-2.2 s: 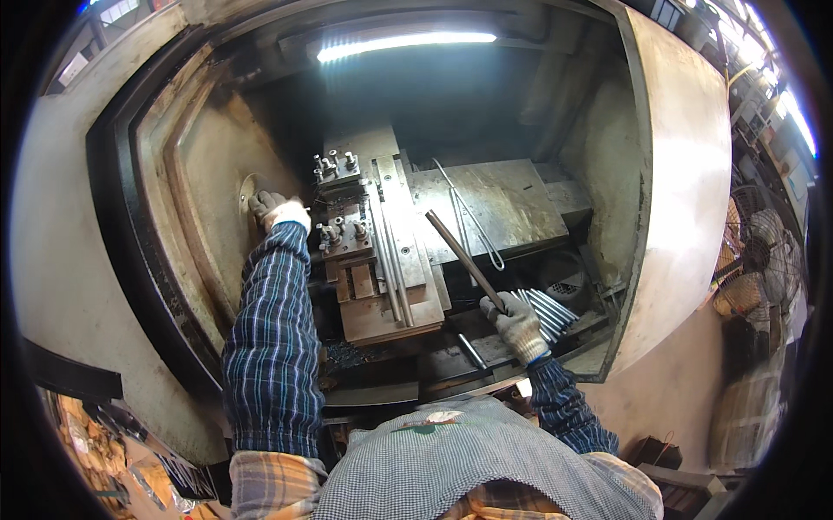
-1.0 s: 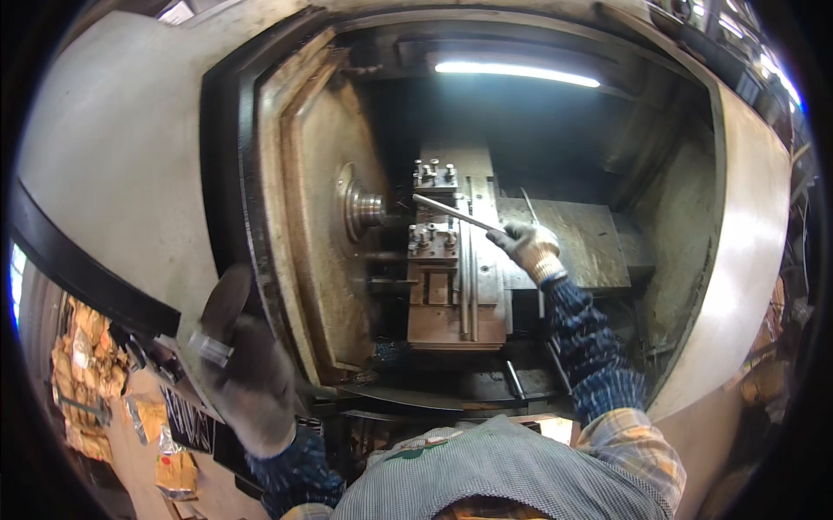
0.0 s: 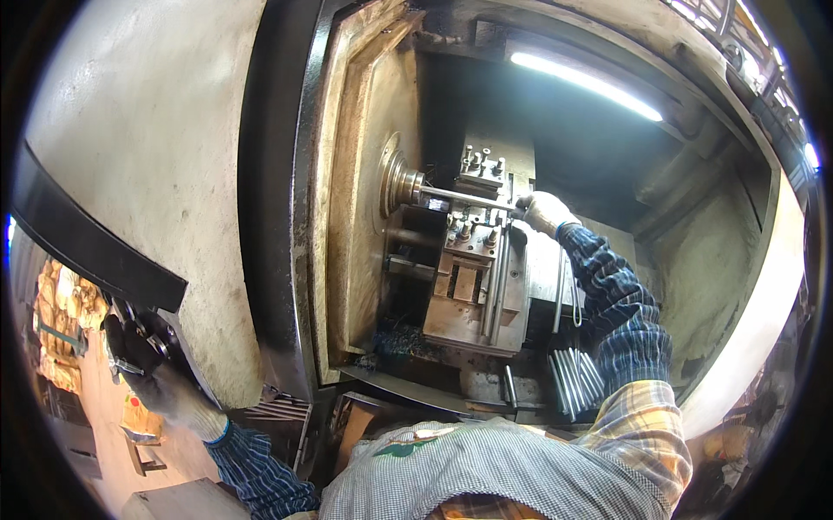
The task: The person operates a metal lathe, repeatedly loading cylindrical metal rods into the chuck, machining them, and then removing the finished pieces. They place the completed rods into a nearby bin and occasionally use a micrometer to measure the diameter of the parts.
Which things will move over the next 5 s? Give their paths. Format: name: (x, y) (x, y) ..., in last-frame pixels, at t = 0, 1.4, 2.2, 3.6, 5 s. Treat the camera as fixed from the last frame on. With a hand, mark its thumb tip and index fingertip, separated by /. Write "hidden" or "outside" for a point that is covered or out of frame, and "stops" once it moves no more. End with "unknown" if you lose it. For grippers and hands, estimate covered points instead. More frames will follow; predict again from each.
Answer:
steel rod: (471, 199) (423, 208) hidden hidden hidden
steel rod: (126, 368) (146, 357) outside outside outside
left hand: (130, 343)/(113, 319) (169, 354)/(148, 337) outside unknown
right hand: (512, 213)/(516, 209) (518, 197)/(421, 192) outside/(213, 503) outside outside

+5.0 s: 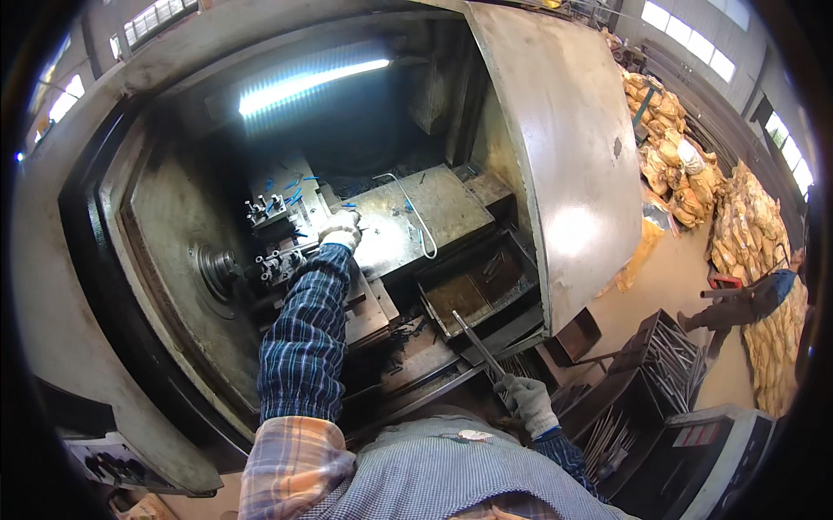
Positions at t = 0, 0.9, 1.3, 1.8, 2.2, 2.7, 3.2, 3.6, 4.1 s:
steel rod: (484, 351) (292, 238) (274, 247) (275, 249) hidden hidden hidden hidden hidden
steel rod: (312, 244) (339, 247) (339, 247) (339, 247) (339, 247) (339, 247) (339, 247) (339, 247) hidden
left hand: (357, 239)/(355, 228) (127, 478)/(103, 479) (137, 499)/(119, 487) (142, 507)/(125, 498) (135, 489)/(107, 476) (141, 473)/(113, 477) (141, 474)/(111, 475) (224, 401)/(157, 320) (542, 196)/(514, 182)
right hand: (509, 377)/(500, 389) (315, 237)/(333, 234) (289, 238)/(301, 234) (303, 236)/(312, 231) (255, 280)/(248, 265) (251, 274)/(240, 267) (254, 263)/(240, 232) (391, 354)/(386, 326) (589, 452)/(594, 450)

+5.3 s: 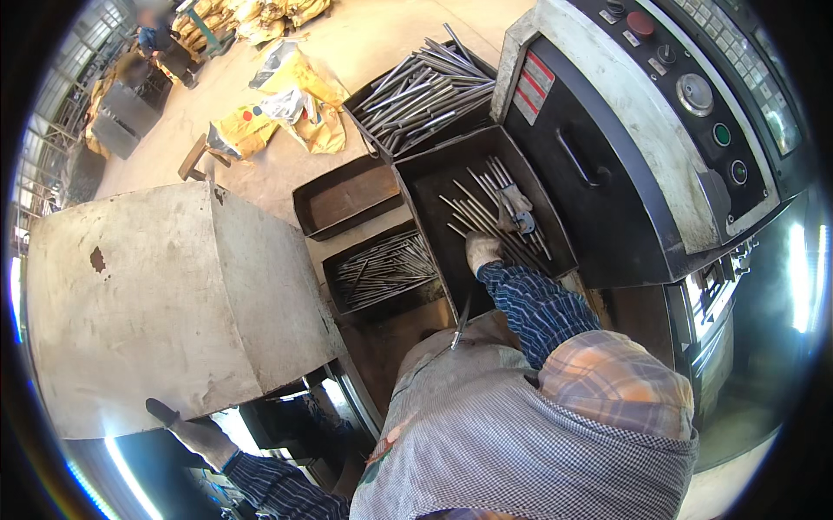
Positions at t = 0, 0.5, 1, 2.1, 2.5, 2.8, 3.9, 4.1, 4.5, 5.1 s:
steel rod: hidden (490, 221) (591, 292) (724, 356) (709, 351) (702, 347) (753, 334) (737, 312) (730, 352) (692, 370)
left hand: (148, 406)/(151, 391) (148, 402)/(152, 386) (147, 388)/(146, 361) (703, 344)/(709, 326) (727, 319)/(729, 310) (733, 339)/(755, 306) (730, 351)/(740, 322) (708, 354)/(718, 323) (711, 352)/(723, 322) (763, 332)/(758, 341)
right hand: (474, 245)/(475, 246) (487, 233)/(497, 217) (603, 282)/(600, 268) (737, 367)/(731, 352) (707, 382)/(698, 373) (671, 380)/(670, 369) (731, 345)/(727, 336) (719, 344)/(720, 336) (711, 371)/(706, 369) (676, 395)/(676, 392)

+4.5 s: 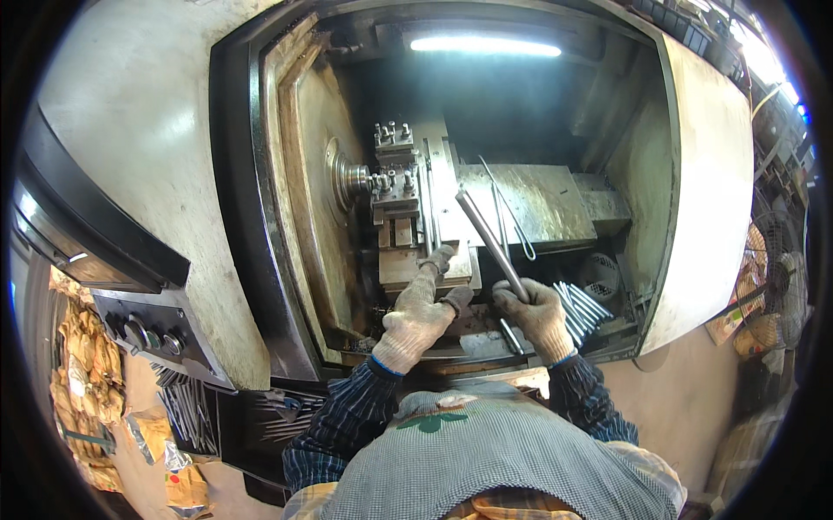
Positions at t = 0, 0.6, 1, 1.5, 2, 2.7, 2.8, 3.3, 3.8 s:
steel rod: (374, 179) (374, 179) (374, 179) (374, 179) (402, 172) (440, 163) (466, 159) (309, 182) (142, 436)
steel rod: (493, 247) (503, 295) (524, 296) (546, 296) (561, 284) (537, 282) (531, 272) (445, 184) (402, 178)
left hand: (468, 292)/(446, 253) (468, 206)/(491, 201) (490, 180)/(484, 173) (431, 151)/(411, 138) (371, 182)/(359, 171) (439, 177)/(444, 176) (465, 169)/(468, 166) (333, 167)/(314, 131) (141, 400)/(123, 385)
right hand: (498, 295)/(497, 293) (519, 331)/(520, 323) (534, 334)/(540, 331) (548, 334)/(551, 335) (550, 320)/(548, 321) (556, 318)/(566, 307) (552, 307)/(561, 296) (474, 203)/(485, 197) (427, 184)/(436, 175)

